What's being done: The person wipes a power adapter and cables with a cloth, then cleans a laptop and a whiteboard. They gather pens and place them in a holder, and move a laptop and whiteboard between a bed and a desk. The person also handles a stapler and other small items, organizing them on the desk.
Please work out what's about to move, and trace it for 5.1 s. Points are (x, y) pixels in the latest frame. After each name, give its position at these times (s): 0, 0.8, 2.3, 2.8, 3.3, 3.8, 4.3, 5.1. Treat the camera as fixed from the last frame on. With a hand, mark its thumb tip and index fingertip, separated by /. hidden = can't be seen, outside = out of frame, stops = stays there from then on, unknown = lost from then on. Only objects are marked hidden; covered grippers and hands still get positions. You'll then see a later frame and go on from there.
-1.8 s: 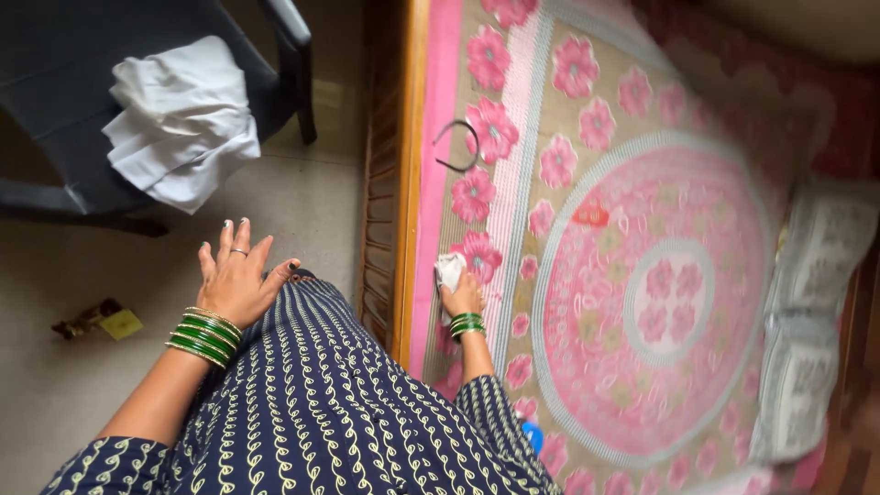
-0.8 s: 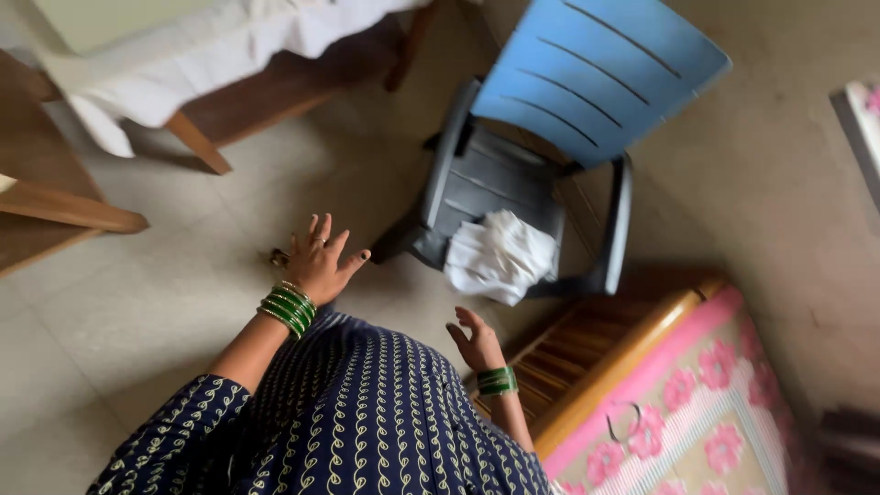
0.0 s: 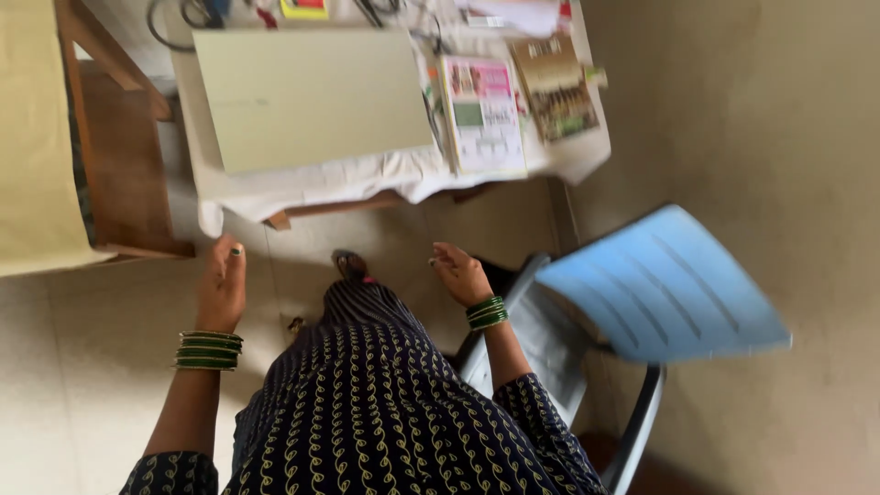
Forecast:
silver laptop: (314, 96) (317, 88) (322, 116) (366, 123) (426, 227) outside outside outside
left hand: (236, 249)/(230, 236) (240, 112)/(213, 122) (211, 93)/(229, 142) (251, 73)/(255, 108) (366, 137)/(349, 158) (536, 411)/(503, 401) outside outside
right hand: (436, 261)/(438, 243) (418, 151)/(429, 125) (438, 113)/(442, 146) (484, 187)/(465, 208) (488, 350)/(457, 358) outside outside outside

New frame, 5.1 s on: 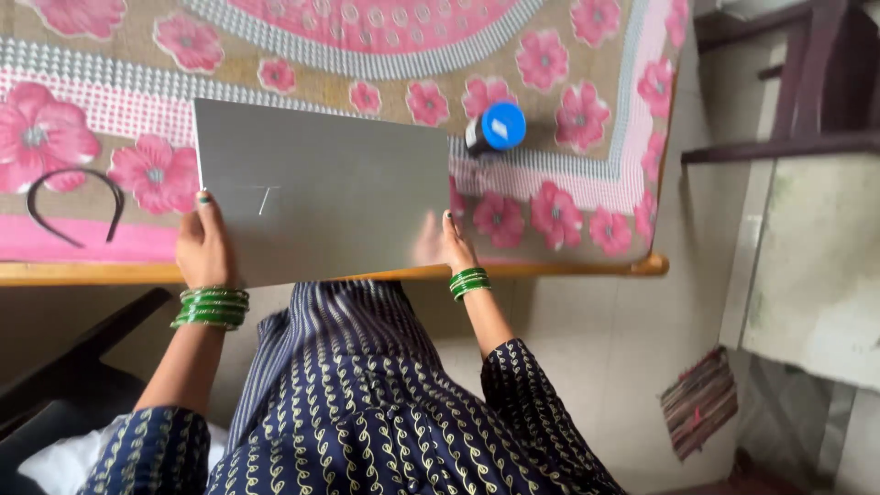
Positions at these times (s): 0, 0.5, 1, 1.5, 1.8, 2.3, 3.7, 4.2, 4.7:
silver laptop: (326, 193) (353, 95) (350, 87) (346, 98) (346, 98) hidden hidden hidden hidden
left hand: (205, 193)/(219, 220) (253, 82)/(262, 124) (278, 125)/(255, 135) (223, 294)/(194, 298) (248, 464)/(224, 478) outside outside outside outside
right hand: (448, 213)/(449, 214) (456, 132)/(447, 149) (437, 138)/(447, 145) (319, 182)/(301, 143) (226, 330)/(181, 310) outside outside outside outside

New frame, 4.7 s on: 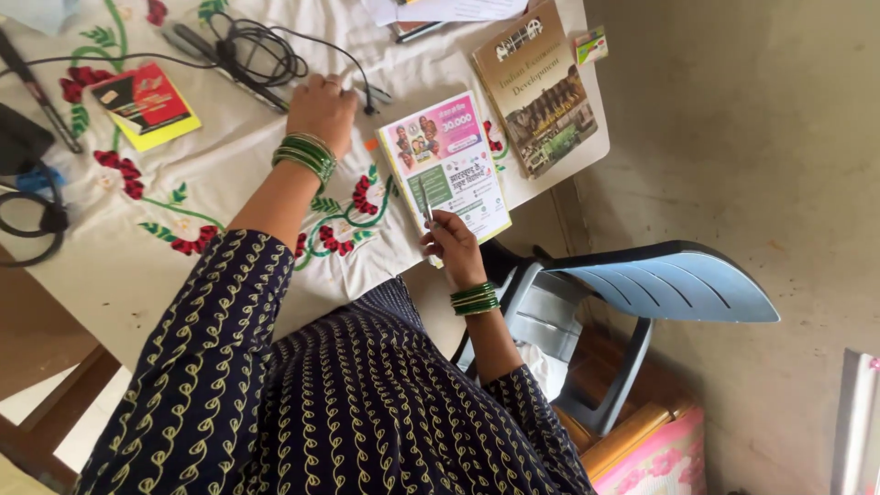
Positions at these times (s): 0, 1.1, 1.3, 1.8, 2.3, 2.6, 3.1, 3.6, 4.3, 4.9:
bunch of grey pens: (426, 209) (447, 191) (448, 188) (398, 187) (366, 203) (365, 205) (334, 221) (255, 243) (215, 200) (166, 240)
small pen cap with clip: (375, 94) (393, 85) (396, 84) (343, 145) (334, 159) (334, 159) (334, 159) (319, 165) (233, 189) (217, 197)
left hand: (343, 121)/(348, 104) (385, 121)/(380, 99) (396, 99)/(393, 84) (356, 154)/(346, 126) (336, 178)/(331, 156) (347, 195)/(333, 170) (324, 214)/(297, 196) (266, 240)/(268, 230) (230, 189)/(241, 192) (177, 218)/(182, 223)
right hand: (435, 227)/(428, 214) (458, 205)/(446, 194) (462, 207)/(452, 194) (434, 226)/(424, 208) (407, 235)/(394, 217) (398, 231)/(386, 218) (369, 241)/(357, 231) (340, 163)/(325, 155) (305, 39)/(281, 20) outside

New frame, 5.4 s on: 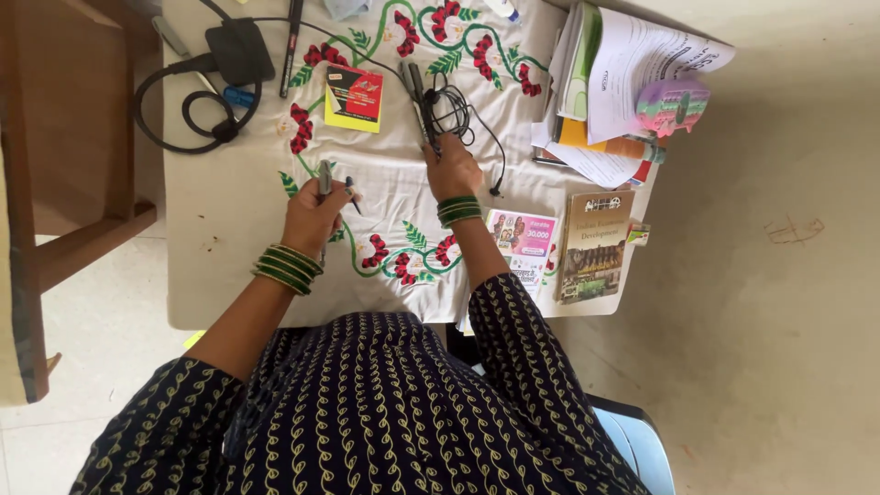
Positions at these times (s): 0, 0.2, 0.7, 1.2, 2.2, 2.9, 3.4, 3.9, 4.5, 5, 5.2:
bunch of grey pens: (325, 193) (325, 189) (351, 201) (350, 214) (326, 66) (328, 197) (354, 270) (354, 359) (234, 373) (55, 316) outside
black marker pen: (291, 47) (291, 47) (291, 47) (291, 47) (297, 17) (350, 166) (387, 237) (323, 293) (237, 368) (70, 308) outside
left hand: (347, 192)/(345, 190) (349, 193)/(347, 178) (332, 176)/(352, 172) (349, 186)/(362, 177) (312, 74)/(298, 61) (343, 209)/(343, 196) (376, 258)/(380, 263) (373, 346)/(384, 335) (231, 351)/(237, 337) (18, 283)/(50, 260) outside
right hand: (423, 148)/(438, 145) (411, 167)/(425, 169) (370, 243)/(370, 242) (372, 218)/(375, 212) (391, 205)/(386, 196) (410, 234)/(409, 243) (396, 228)/(387, 226) (378, 336)/(358, 314) (327, 267)/(320, 252) (199, 75)/(202, 65) (183, 45)/(200, 39)

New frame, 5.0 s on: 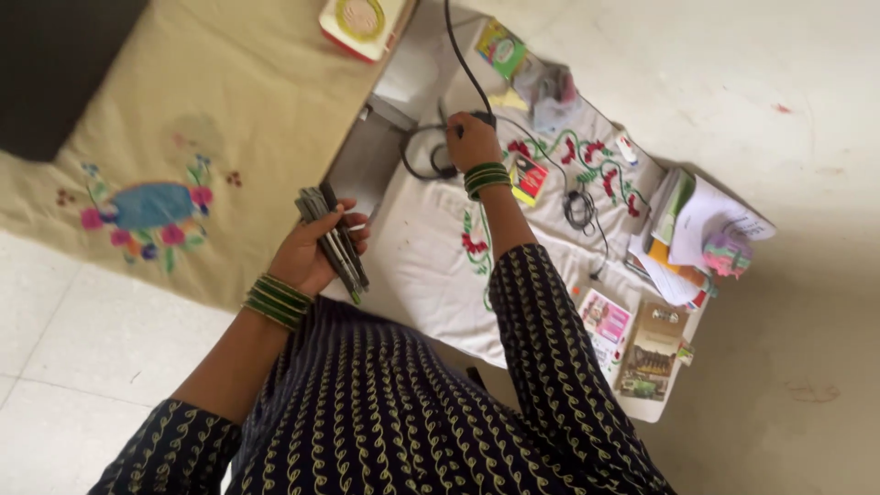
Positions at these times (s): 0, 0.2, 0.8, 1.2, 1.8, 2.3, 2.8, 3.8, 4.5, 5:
bunch of grey pens: (334, 242) (320, 208) (307, 196) (314, 218) (358, 313) (308, 337) (163, 316) outside outside outside
black marker pen: (358, 238) (328, 192) (314, 181) (321, 207) hidden hidden hidden hidden hidden hidden
left hand: (334, 210)/(349, 204) (306, 170)/(337, 171) (303, 163)/(326, 158) (315, 194)/(329, 179) (333, 272)/(366, 273) (289, 310)/(294, 303) (134, 278)/(145, 273) outside outside outside
right hand: (452, 130)/(453, 124) (443, 110)/(451, 110) (462, 115)/(472, 108) (456, 117)/(464, 108) (376, 275)/(371, 248) (381, 317)/(366, 308) (238, 285)/(207, 274) outside outside outside

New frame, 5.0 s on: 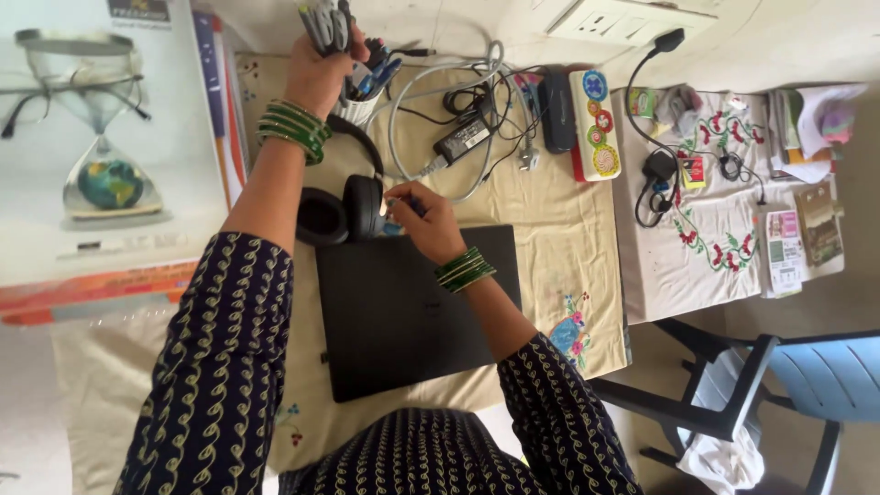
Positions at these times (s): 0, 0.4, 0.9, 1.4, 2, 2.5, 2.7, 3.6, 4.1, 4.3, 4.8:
bunch of grey pens: (330, 34) (340, 48) (340, 60) (340, 59) (288, 60) (310, 53) (289, 55) (311, 112) (311, 118) (308, 123) (277, 110)
left hand: (346, 62)/(358, 41) (347, 70)/(363, 59) (346, 83)/(356, 64) (341, 88)/(338, 60) (304, 56)/(289, 42) (315, 58)/(310, 43) (308, 62)/(302, 46) (333, 119)/(324, 109) (344, 123)/(336, 103) (340, 122)/(343, 121) (306, 99)/(313, 98)
right hand: (395, 205)/(389, 197) (379, 176)/(377, 170) (355, 95)/(357, 50) (349, 163)/(337, 158) (343, 140)/(336, 116) (348, 66)/(362, 73) (344, 59)/(351, 60) (405, 85)/(405, 59) (400, 85)/(398, 85) (369, 159)/(364, 138) (372, 52)/(373, 36)

